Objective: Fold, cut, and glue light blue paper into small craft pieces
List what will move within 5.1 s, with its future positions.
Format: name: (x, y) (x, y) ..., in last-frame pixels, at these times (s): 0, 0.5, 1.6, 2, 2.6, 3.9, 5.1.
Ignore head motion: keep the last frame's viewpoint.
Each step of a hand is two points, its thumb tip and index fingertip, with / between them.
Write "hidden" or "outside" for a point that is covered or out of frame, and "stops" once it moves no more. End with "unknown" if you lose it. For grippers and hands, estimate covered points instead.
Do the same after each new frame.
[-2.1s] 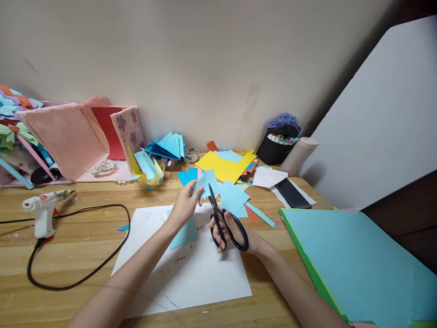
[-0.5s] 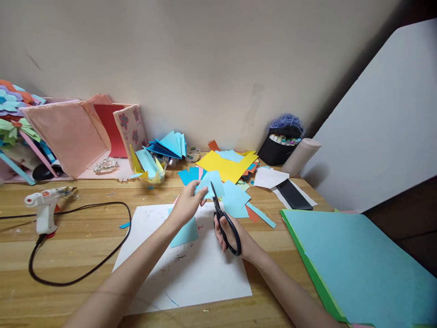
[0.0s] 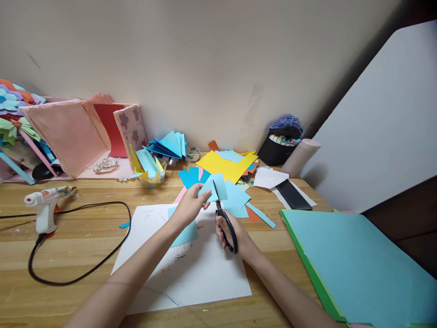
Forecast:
black scissors: (223, 218) (220, 221) (221, 220) (229, 210) (233, 206) (220, 224) (220, 224)
light blue paper piece: (214, 189) (212, 194) (210, 199) (213, 201) (211, 191) (197, 179) (200, 186)
left hand: (214, 189)/(211, 192) (207, 186)/(201, 200) (210, 188)/(205, 202) (215, 191)/(211, 199) (221, 197)/(212, 203) (211, 185)/(204, 192) (215, 193)/(208, 199)
right hand: (217, 215)/(217, 225) (217, 219)/(214, 230) (213, 218)/(214, 227) (219, 207)/(220, 212) (225, 203)/(223, 210) (223, 217)/(214, 232) (217, 219)/(212, 231)

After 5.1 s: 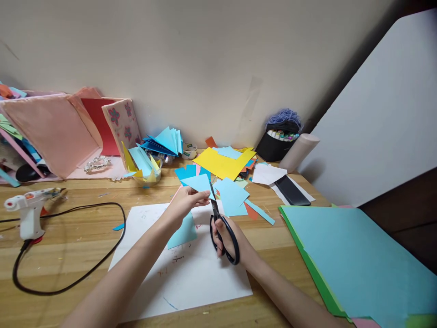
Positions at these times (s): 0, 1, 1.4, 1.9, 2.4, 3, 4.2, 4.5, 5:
black scissors: (219, 223) (221, 225) (221, 223) (222, 221) (230, 213) (241, 199) (252, 200) stops
light blue paper piece: (198, 185) (201, 189) (201, 189) (202, 191) (174, 187) stops
light blue paper piece: (182, 231) (182, 231) (182, 231) (182, 231) (182, 231) (183, 223) (215, 205) (218, 207) (219, 209)
left hand: (214, 191)/(207, 198) (211, 186)/(201, 191) (212, 186)/(206, 191) (216, 190)/(205, 199) (182, 180)/(176, 192) (190, 213)/(184, 207) (221, 210)/(220, 204) (223, 209)/(224, 208) (227, 210)/(227, 210)
right hand: (216, 219)/(211, 231) (224, 216)/(213, 233) (216, 219)/(214, 231) (216, 216)/(215, 229) (230, 201)/(221, 218) (243, 201)/(247, 199) (221, 208)/(226, 212) (226, 203)/(228, 207) (226, 201)/(229, 208)

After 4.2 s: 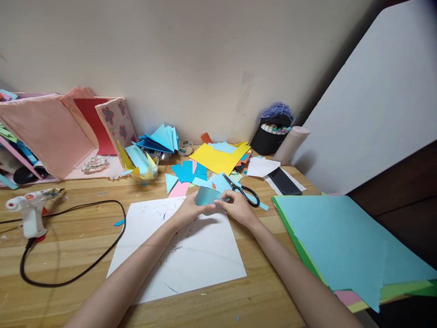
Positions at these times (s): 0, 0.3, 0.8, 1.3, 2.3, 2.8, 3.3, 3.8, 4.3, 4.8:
light blue paper piece: (208, 197) (210, 198) (212, 200) (211, 198) (211, 196) (210, 196) (211, 196) (209, 195) (203, 186) (204, 187)
left hand: (215, 202)/(215, 197) (217, 201)/(219, 200) (221, 202)/(222, 202) (216, 197)/(218, 199) (215, 195)/(217, 199) (215, 194)/(216, 199) (212, 196)/(213, 203) (212, 197)/(210, 203) (216, 196)/(214, 200) (209, 194)/(206, 199)
right hand: (216, 200)/(221, 204) (220, 195)/(223, 200) (221, 194)/(223, 200) (221, 193)/(226, 189) (225, 189)/(226, 192) (223, 190)/(225, 192) (219, 194)/(220, 195) (218, 197)/(220, 201) (216, 197)/(219, 203) (214, 198)/(217, 204)

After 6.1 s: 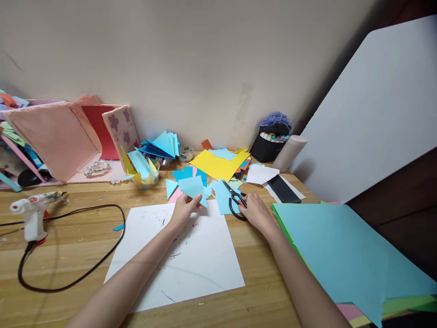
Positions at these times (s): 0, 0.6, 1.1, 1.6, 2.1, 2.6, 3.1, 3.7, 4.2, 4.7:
black scissors: (236, 199) (214, 216) (212, 218) (212, 217) (212, 215) (213, 215) (215, 216) (216, 216) (212, 218) (212, 217)
light blue paper piece: (193, 190) (189, 180) (187, 179) (188, 181) (191, 183) (194, 186) (195, 184) (199, 181) (196, 181) (199, 184)
left hand: (203, 194)/(200, 197) (202, 186)/(198, 188) (200, 184)/(194, 190) (201, 186)/(194, 191) (204, 190)/(202, 193) (206, 193)/(195, 197) (204, 188)/(204, 193) (200, 189)/(196, 196) (195, 188)/(188, 194) (197, 192)/(189, 196)
right hand: (243, 205)/(244, 202) (219, 208)/(205, 222) (218, 212)/(203, 226) (211, 215)/(207, 225) (211, 213)/(207, 224) (210, 212)/(207, 224) (215, 210)/(208, 223) (217, 210)/(210, 223) (208, 217)/(211, 226) (209, 216)/(209, 226)

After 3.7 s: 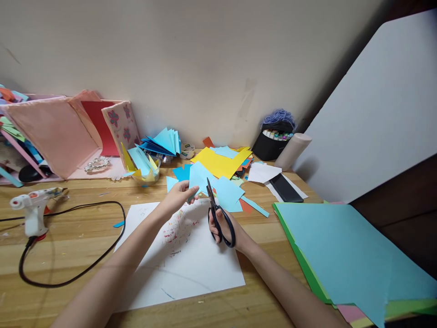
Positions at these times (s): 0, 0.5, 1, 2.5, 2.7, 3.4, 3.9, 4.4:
black scissors: (217, 215) (214, 217) (214, 216) (212, 220) (213, 219) (214, 216) (236, 197) (252, 198)
light blue paper piece: (200, 179) (197, 178) (200, 181) (203, 193) (204, 194) (200, 195) (164, 182) (163, 183)
left hand: (201, 187)/(197, 193) (195, 186)/(188, 192) (198, 190)/(190, 193) (201, 185)/(195, 200) (203, 186)/(197, 201) (204, 187)/(199, 202) (168, 183)/(164, 182) (210, 209)/(214, 199)
right hand: (218, 209)/(211, 221) (209, 215)/(212, 224) (210, 214)/(209, 224) (211, 215)/(206, 227) (210, 214)/(206, 226) (210, 213)/(208, 224) (229, 190)/(230, 202) (251, 195)/(257, 193)

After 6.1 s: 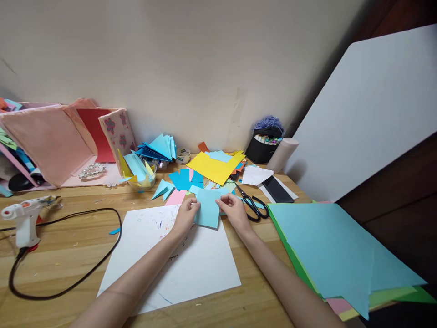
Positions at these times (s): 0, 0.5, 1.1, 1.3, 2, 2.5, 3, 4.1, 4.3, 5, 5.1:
light blue paper square: (208, 208) (203, 206) (201, 205) (205, 206) (207, 212) (210, 223) (208, 223) (213, 227) (214, 229) (210, 222) (210, 219)
left hand: (201, 201)/(203, 204) (204, 203)/(209, 200) (207, 205)/(209, 204) (208, 205)/(210, 201) (206, 206)/(207, 203) (212, 215)/(209, 201) (210, 209)/(211, 213) (214, 212)/(206, 223) (213, 213)/(206, 224) (208, 208)/(202, 220) (207, 208)/(202, 219)
right hand: (217, 199)/(220, 201) (210, 207)/(200, 200) (208, 210)/(198, 203) (211, 207)/(204, 199) (210, 208)/(210, 210) (211, 204)/(211, 206) (212, 203)/(214, 207) (215, 200)/(221, 208) (212, 203)/(223, 212) (212, 209)/(219, 213) (211, 211)/(219, 213)

